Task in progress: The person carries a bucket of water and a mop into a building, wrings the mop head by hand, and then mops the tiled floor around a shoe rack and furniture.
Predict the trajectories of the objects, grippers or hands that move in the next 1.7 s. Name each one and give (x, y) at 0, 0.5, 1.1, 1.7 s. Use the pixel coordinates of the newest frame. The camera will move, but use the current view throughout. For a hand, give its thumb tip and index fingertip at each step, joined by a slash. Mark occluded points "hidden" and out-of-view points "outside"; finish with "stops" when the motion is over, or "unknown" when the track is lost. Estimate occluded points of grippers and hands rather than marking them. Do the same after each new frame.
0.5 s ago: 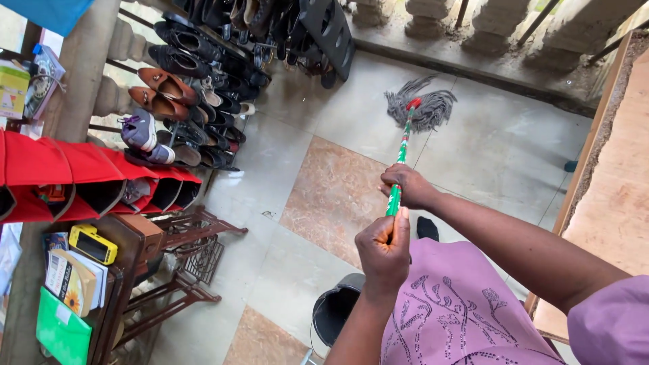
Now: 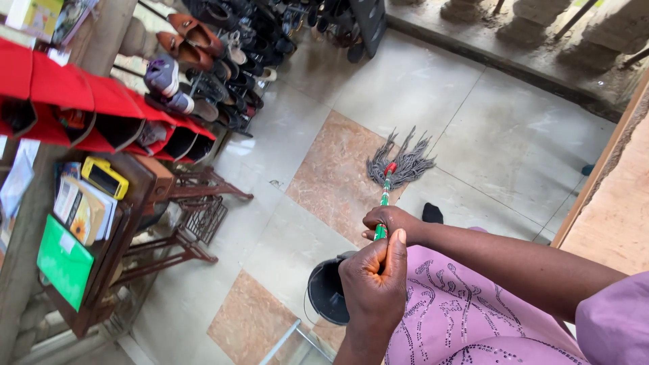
green-handled mop with grey strings: (386, 191) (365, 304) (345, 331) (283, 230)
left hand: (401, 233)/(390, 268) outside outside (281, 298)/(285, 319)
right hand: (364, 235)/(381, 228) (368, 337)/(377, 324) (341, 347)/(354, 338) (293, 262)/(303, 256)

